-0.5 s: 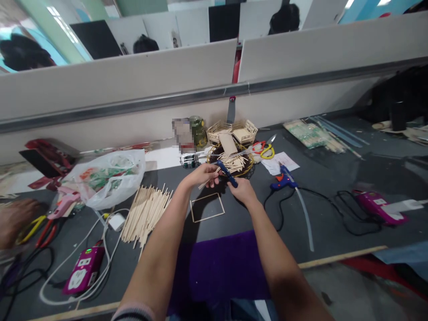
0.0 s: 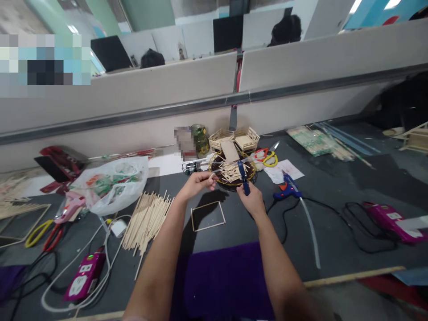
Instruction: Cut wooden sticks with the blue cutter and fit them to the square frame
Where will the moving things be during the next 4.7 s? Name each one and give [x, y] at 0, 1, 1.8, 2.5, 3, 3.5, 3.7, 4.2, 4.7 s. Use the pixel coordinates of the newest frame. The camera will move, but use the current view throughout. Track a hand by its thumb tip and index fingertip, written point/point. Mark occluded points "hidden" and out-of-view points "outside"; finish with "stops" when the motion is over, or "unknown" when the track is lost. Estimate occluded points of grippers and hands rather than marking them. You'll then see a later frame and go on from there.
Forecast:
blue cutter: [243, 177] [236, 212] [233, 244] stops
short wooden stick: [210, 178] [179, 220] [172, 212] [189, 214] [202, 218] hidden hidden hidden hidden
left hand: [216, 181]/[217, 180] [175, 192]/[180, 199] [177, 206]/[181, 207] [195, 215]/[197, 216] [202, 224]/[206, 222] [158, 230]/[161, 229] [153, 230]/[156, 230] [145, 221]/[147, 220] [142, 218]/[146, 219]
right hand: [239, 187]/[240, 188] [236, 212]/[247, 203] [206, 207]/[202, 201] [195, 212]/[193, 206] [203, 213]/[208, 215] [195, 219]/[196, 210] [195, 223]/[196, 216] [197, 223]/[197, 220] [199, 219]/[197, 218]

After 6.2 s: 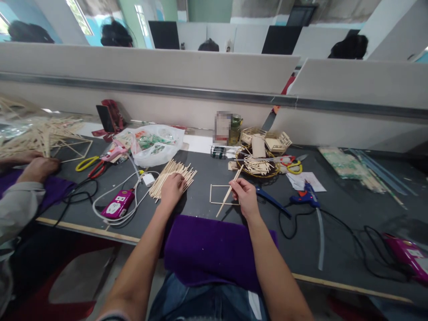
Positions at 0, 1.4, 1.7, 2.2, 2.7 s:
short wooden stick: hidden [229, 204] [229, 204] [232, 204] [232, 190]
long wooden stick: [229, 191] [234, 190] [234, 187] [239, 189] [241, 173]
left hand: [185, 180]/[186, 182] [236, 198]/[232, 199] [237, 202]/[232, 202] [238, 202]/[233, 205] [237, 193]/[235, 196]
right hand: [231, 181]/[231, 187] [234, 178]/[233, 181] [234, 180]/[232, 177] [246, 185]/[240, 175] [234, 184]/[231, 181]

